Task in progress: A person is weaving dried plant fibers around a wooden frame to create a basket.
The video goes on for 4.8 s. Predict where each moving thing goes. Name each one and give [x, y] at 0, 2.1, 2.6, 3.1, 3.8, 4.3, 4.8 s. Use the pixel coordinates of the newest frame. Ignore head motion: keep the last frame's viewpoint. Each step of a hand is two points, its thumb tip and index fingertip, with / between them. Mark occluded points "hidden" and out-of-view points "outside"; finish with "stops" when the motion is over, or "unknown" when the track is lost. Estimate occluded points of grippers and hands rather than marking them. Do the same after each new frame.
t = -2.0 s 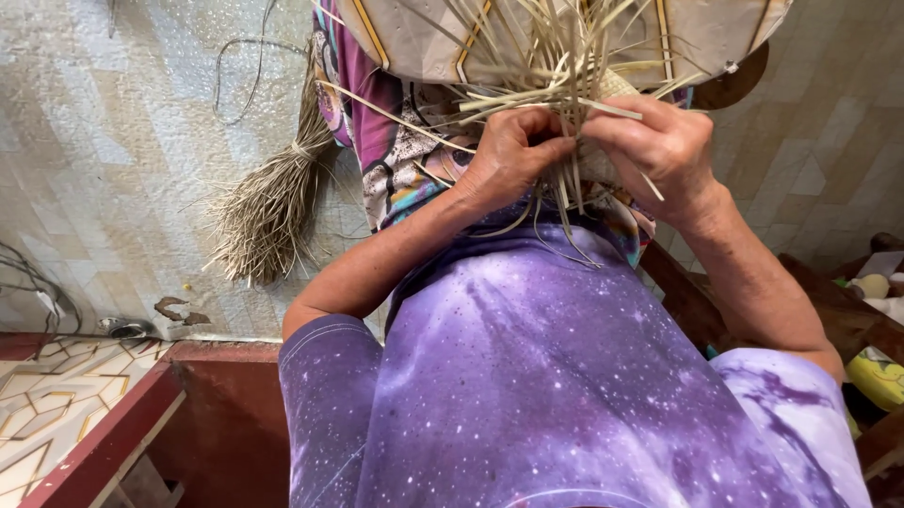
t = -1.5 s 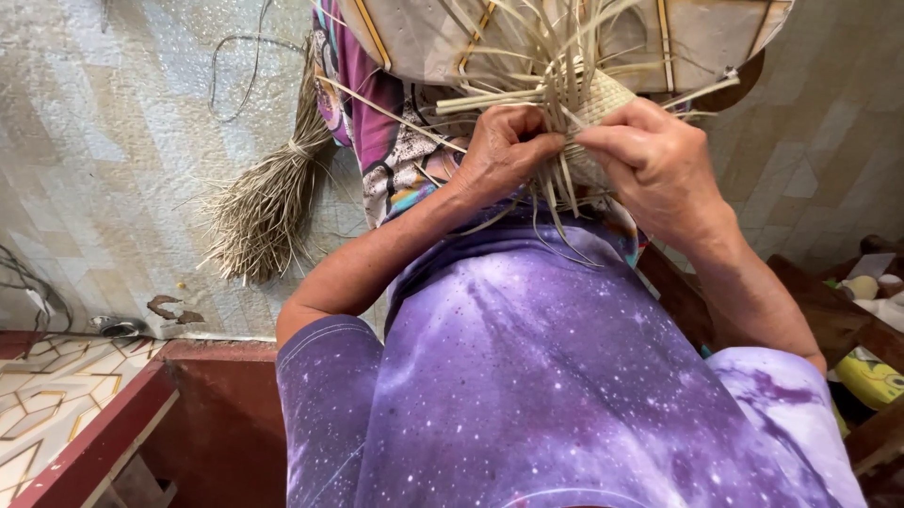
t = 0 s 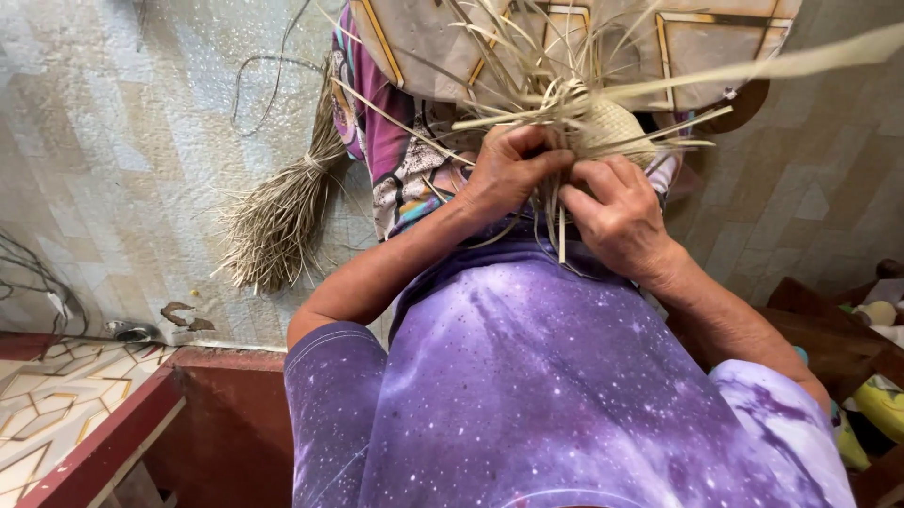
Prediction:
partly woven straw basket with loose strands: [590, 121] [588, 104] [572, 90] [574, 87] [580, 112] [580, 121] [572, 112]
left hand: [575, 155]/[566, 159] [562, 119]/[545, 138] [556, 124]/[548, 108] [560, 123]/[548, 120] [546, 151]/[536, 149] [546, 166]/[545, 158] [560, 164]/[548, 169]
right hand: [565, 186]/[565, 192] [713, 37]/[710, 2] [564, 124]/[550, 111] [554, 128]/[570, 131] [570, 161]/[590, 112] [610, 151]/[622, 126] [552, 154]/[543, 137]

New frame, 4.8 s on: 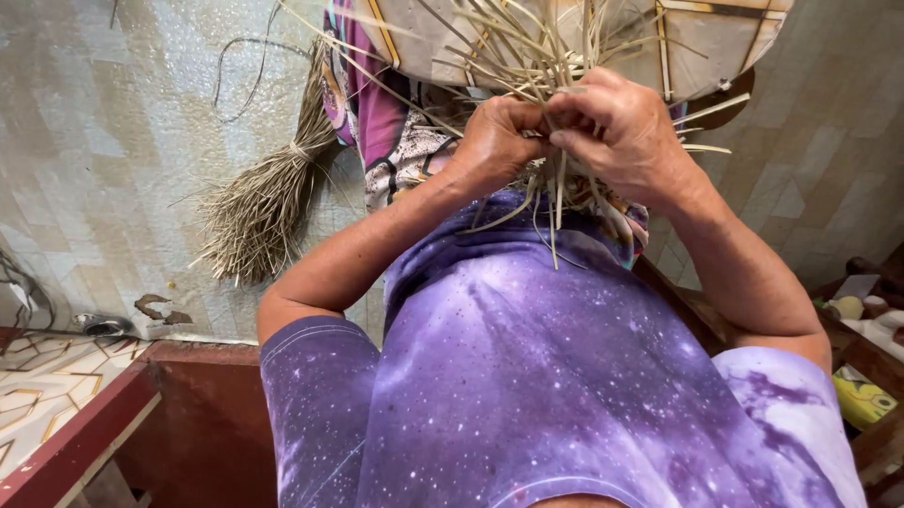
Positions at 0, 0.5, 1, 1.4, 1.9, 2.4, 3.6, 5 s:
partly woven straw basket with loose strands: [579, 93] [577, 100] [580, 103] [639, 24] [607, 29] [615, 49] [613, 37] [607, 53]
left hand: [564, 148]/[552, 152] [547, 161]/[527, 166] [543, 165]/[542, 171] [619, 77]/[628, 84] [564, 90]/[566, 102] [549, 105]/[573, 110] [578, 93]/[569, 97] [565, 102]/[571, 107]
right hand: [558, 137]/[550, 117] [548, 140]/[553, 138] [553, 130]/[557, 138] [636, 3]/[653, 60] [571, 60]/[573, 81] [567, 127]/[565, 118] [591, 61]/[611, 75] [579, 115]/[576, 113]

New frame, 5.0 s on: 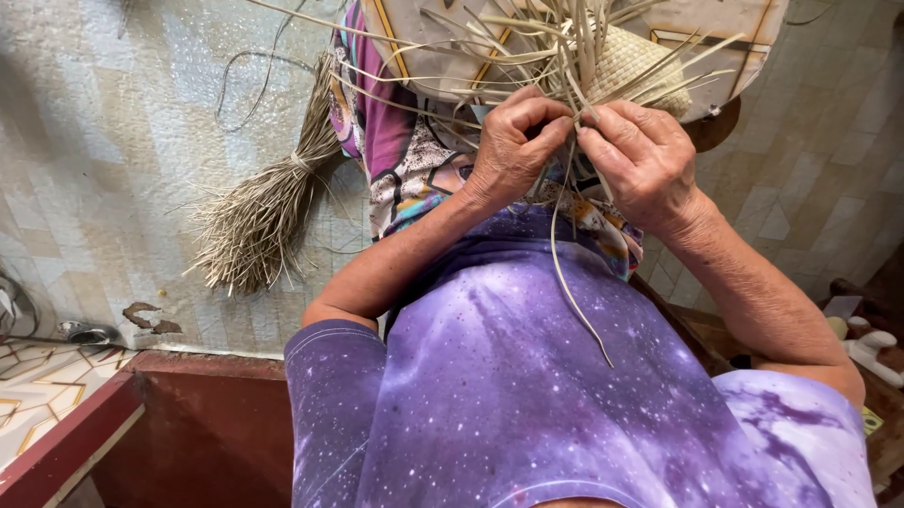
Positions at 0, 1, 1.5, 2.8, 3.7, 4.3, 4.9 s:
partly woven straw basket with loose strands: [610, 76] [593, 74] [594, 77] [605, 96] [600, 97] [595, 97] [627, 92]
left hand: [569, 120]/[574, 125] [564, 120]/[563, 122] [569, 123]/[566, 129] [567, 122]/[565, 127] [575, 134]/[568, 141] [580, 135]/[576, 140] [605, 121]/[606, 120]
right hand: [584, 132]/[581, 130] [590, 88]/[578, 99] [592, 106]/[583, 103] [589, 145]/[582, 150] [593, 118]/[588, 117] [571, 107]/[579, 108] [602, 158]/[594, 163]

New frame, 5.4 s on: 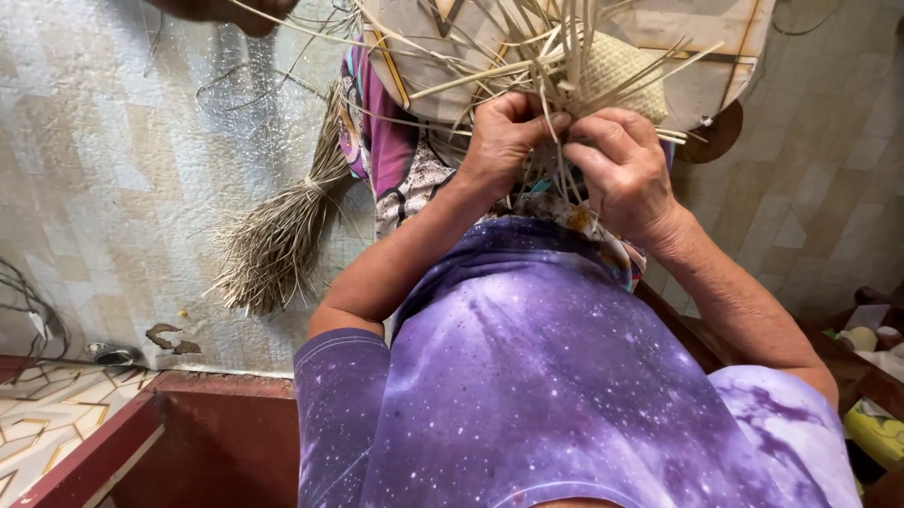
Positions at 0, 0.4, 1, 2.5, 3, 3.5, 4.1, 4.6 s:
partly woven straw basket with loose strands: [599, 79] [591, 69] [587, 62] [594, 83] [597, 91] [602, 110] [605, 101] [597, 109]
left hand: [566, 119]/[558, 113] [562, 109]/[552, 106] [564, 107]/[554, 107] [560, 151]/[561, 140] [563, 145]/[573, 147] [565, 142]/[562, 142] [569, 150]/[579, 145] [565, 151]/[570, 152]
right hand: [576, 146]/[566, 145] [580, 101]/[567, 93] [563, 104]/[570, 108] [570, 133]/[576, 130] [562, 121]/[582, 127] outside [581, 125]/[566, 119] [570, 142]/[568, 150]

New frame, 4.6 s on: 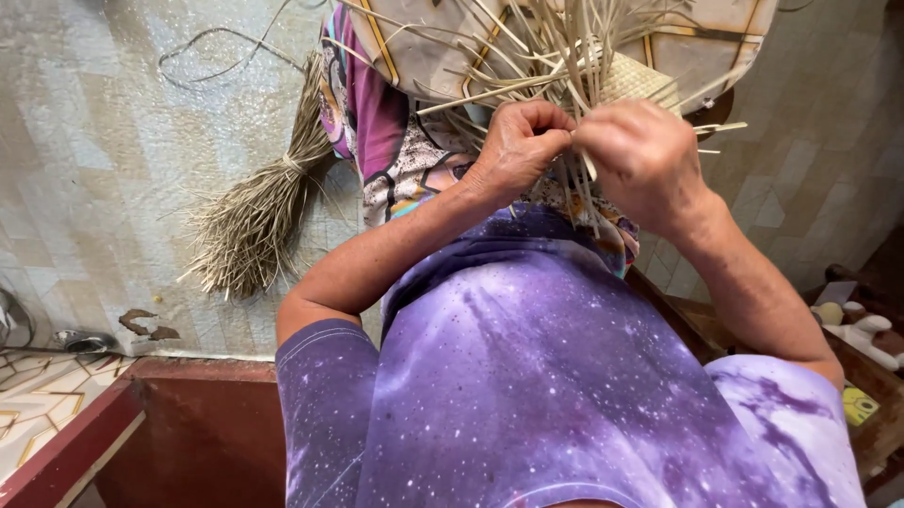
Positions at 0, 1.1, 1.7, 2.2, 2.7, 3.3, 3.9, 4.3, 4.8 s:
partly woven straw basket with loose strands: [607, 93] [613, 108] [610, 112] [601, 109] [592, 114] [593, 116] [591, 119] [584, 115] [582, 120]
left hand: [569, 137]/[575, 139] [581, 140]/[581, 134] [572, 138]/[567, 136] [568, 142]/[562, 144] [567, 139]/[568, 141] [570, 138]/[563, 146] [569, 138]/[566, 145] [551, 142]/[553, 150] [557, 143]/[573, 138]
right hand: [579, 130]/[576, 139] [579, 159]/[576, 146] [713, 69]/[789, 14] [592, 144]/[593, 102] [585, 157]/[601, 97] [569, 150]/[570, 145] [590, 151]/[582, 149] [569, 112]/[571, 117] [578, 129]/[570, 121]

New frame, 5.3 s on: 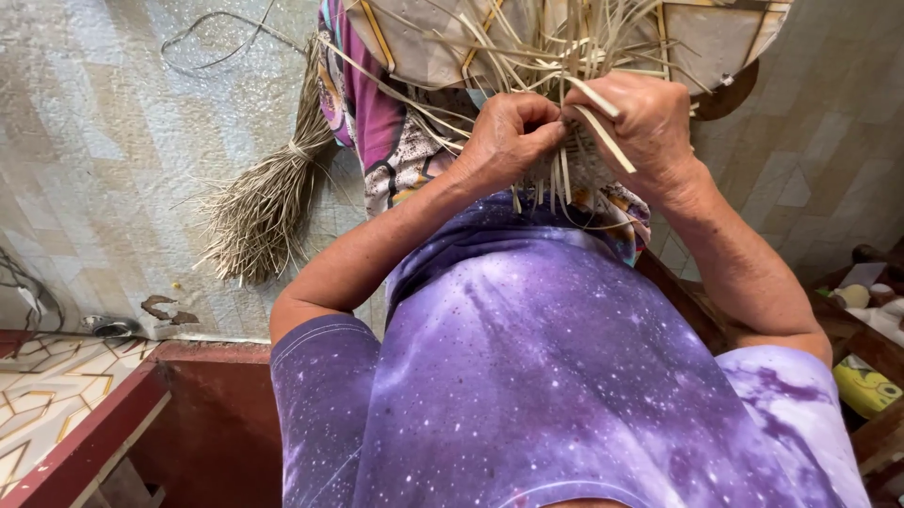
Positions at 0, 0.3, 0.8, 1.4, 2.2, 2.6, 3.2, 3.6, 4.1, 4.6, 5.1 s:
partly woven straw basket with loose strands: [582, 102] [584, 102] [629, 36] [617, 36] [594, 31] [587, 24] [596, 34] [605, 35] stops
left hand: [561, 127]/[552, 142] [566, 125]/[554, 146] [597, 98]/[599, 96] [568, 94]/[586, 78] [554, 90]/[565, 76] [551, 84]/[550, 85] [559, 71]/[557, 73] [585, 75]/[567, 74] [574, 67]/[559, 63] [569, 83]/[550, 97] [554, 91]/[548, 81]
right hand: [564, 96]/[572, 115] [572, 145]/[559, 148] [619, 103]/[622, 88] [594, 86]/[587, 96] [565, 67]/[554, 66] [549, 47]/[557, 58] [575, 113]/[572, 115] [590, 119]/[578, 122] [573, 91]/[561, 69] [568, 87]/[577, 90] [597, 92]/[598, 49]

